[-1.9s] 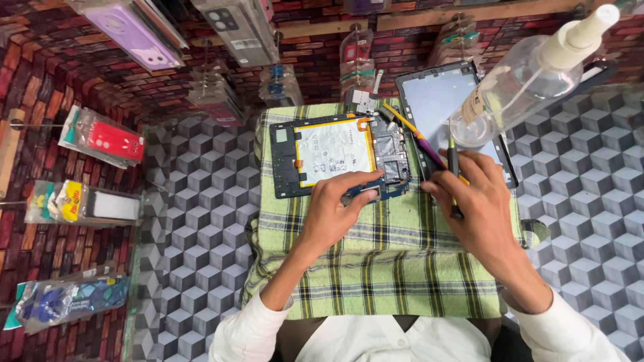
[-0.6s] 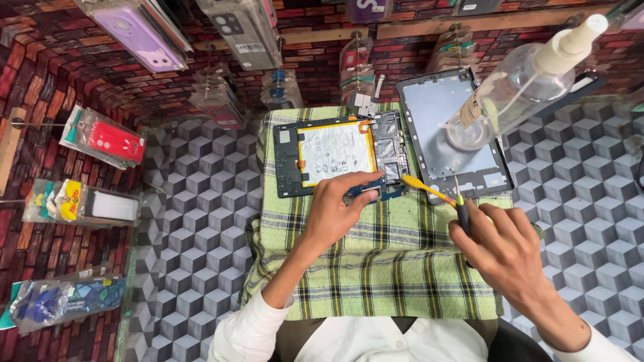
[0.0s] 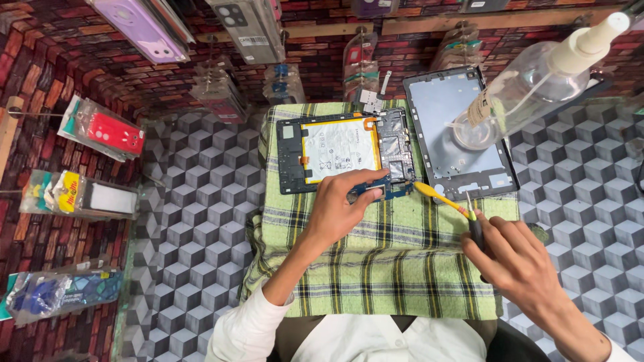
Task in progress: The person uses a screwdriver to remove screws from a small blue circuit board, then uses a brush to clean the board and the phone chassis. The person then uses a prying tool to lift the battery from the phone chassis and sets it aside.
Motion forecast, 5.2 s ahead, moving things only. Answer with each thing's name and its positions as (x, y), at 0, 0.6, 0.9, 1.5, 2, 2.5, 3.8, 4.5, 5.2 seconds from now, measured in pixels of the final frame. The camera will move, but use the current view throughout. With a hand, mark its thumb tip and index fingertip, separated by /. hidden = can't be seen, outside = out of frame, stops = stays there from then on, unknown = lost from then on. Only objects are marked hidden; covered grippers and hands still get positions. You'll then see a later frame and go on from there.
yellow and purple toothbrush: (466, 213) (461, 210) (471, 186) (423, 152) (420, 164) stops
black and green screwdriver: (476, 233) (470, 227) (481, 199) (437, 153) (451, 159) (457, 235) (454, 228) (466, 200) (466, 197)
right hand: (478, 245)/(470, 234) (469, 241)/(462, 226) (477, 216)/(468, 197) (421, 168)/(426, 163) (426, 166)/(434, 164) (440, 219)/(438, 210) (437, 216)/(441, 208) (451, 189)/(450, 190) (450, 186)/(450, 189)

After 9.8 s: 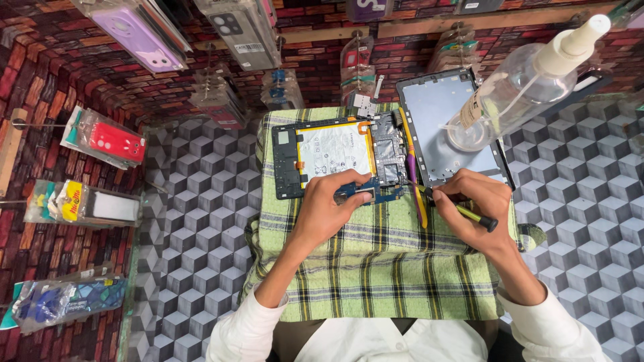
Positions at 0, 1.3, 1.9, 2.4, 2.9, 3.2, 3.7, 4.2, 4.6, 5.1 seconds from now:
black and green screwdriver: (454, 206) (453, 206) (456, 206) (459, 191) (450, 189) (454, 204) (492, 192) (484, 185) (474, 187) (436, 204)
small blue circuit board: (375, 191) (375, 190) (373, 190) (383, 188) (397, 186) (401, 197) (431, 168) (448, 155) (449, 159) (443, 159)
black phone chassis with white battery: (337, 155) (337, 155) (337, 155) (337, 155) (337, 155) (337, 155) (337, 155) (343, 152) (345, 155) (335, 189)
left hand: (369, 197)/(366, 177) (369, 196)/(366, 178) (366, 197)/(366, 176) (370, 187)/(371, 179) (375, 201)/(386, 198) (399, 226)/(403, 222) (377, 214)/(377, 157) (347, 197)/(334, 130) (345, 199)/(330, 132) (333, 235)/(325, 164)
right hand: (438, 192)/(444, 194) (437, 192)/(444, 195) (441, 194)/(447, 195) (442, 193)/(450, 163) (435, 197)/(432, 183) (424, 229)/(425, 201) (463, 196)/(460, 191) (457, 190)/(461, 178) (451, 192)/(455, 182) (415, 219)/(418, 203)

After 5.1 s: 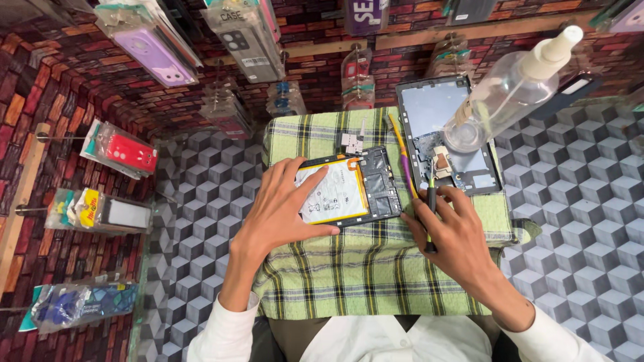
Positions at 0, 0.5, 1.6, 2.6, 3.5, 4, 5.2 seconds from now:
yellow and purple toothbrush: (406, 167) (409, 173) (373, 212) (424, 201) (447, 192) (467, 200) (408, 193)
black and green screwdriver: (431, 204) (435, 213) (427, 274) (460, 217) (484, 207) (503, 218) (432, 205)
black phone chassis with white battery: (334, 191) (332, 189) (331, 188) (331, 188) (331, 192) (345, 172) (341, 173)
left hand: (333, 236)/(324, 168) (339, 229)/(333, 164) (374, 201)/(385, 199) (371, 215)/(362, 212) (329, 203)/(305, 169) (318, 185)/(337, 162) (341, 138)/(324, 139)
right hand: (412, 219)/(414, 203) (429, 233)/(419, 206) (387, 268)/(399, 263) (428, 220)/(431, 198) (449, 210)/(456, 191) (465, 218)/(478, 199) (428, 240)/(412, 191)

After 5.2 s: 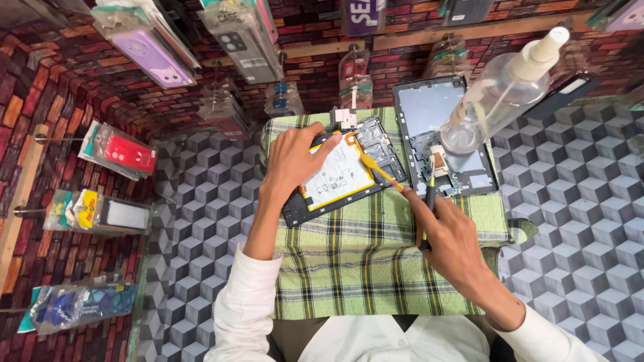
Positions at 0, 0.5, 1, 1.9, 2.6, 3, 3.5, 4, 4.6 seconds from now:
yellow and purple toothbrush: (404, 191) (393, 184) (385, 175) (398, 163) (425, 221) (395, 170) (378, 180) (411, 220) (407, 215)
black and green screwdriver: (429, 203) (404, 200) (394, 185) (403, 172) (433, 242) (402, 179) (386, 191) (425, 240) (419, 234)
right hand: (425, 238)/(408, 189) (407, 220)/(396, 181) (400, 212)/(387, 168) (408, 190)/(402, 155) (440, 265)/(426, 218) (408, 197)/(400, 165) (391, 213)/(381, 176) (434, 268)/(413, 219) (424, 255)/(408, 215)

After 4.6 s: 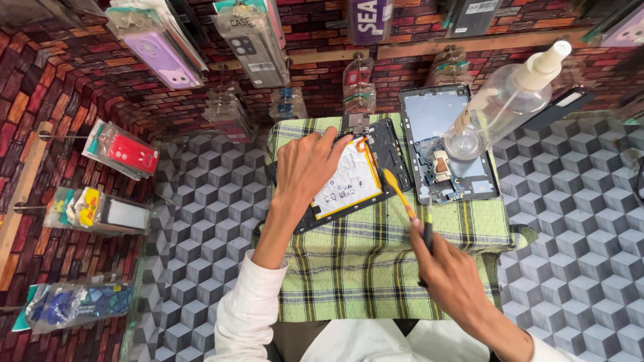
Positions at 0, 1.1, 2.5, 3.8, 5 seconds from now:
yellow and purple toothbrush: (415, 220) (424, 189) (430, 230) (356, 184) (361, 169)
black and green screwdriver: (427, 239) (443, 220) (443, 253) (367, 202) (380, 187)
black phone chassis with white battery: (342, 176) (354, 162) (349, 144) (376, 154) (372, 159)
left hand: (348, 138)/(328, 145) (323, 160)/(321, 135) (321, 146)/(329, 131) (309, 151)/(347, 135) (314, 153)/(348, 140)
right hand: (431, 260)/(416, 220) (435, 241)/(430, 194) (440, 272)/(433, 230) (375, 224)/(361, 183) (380, 220)/(365, 168)

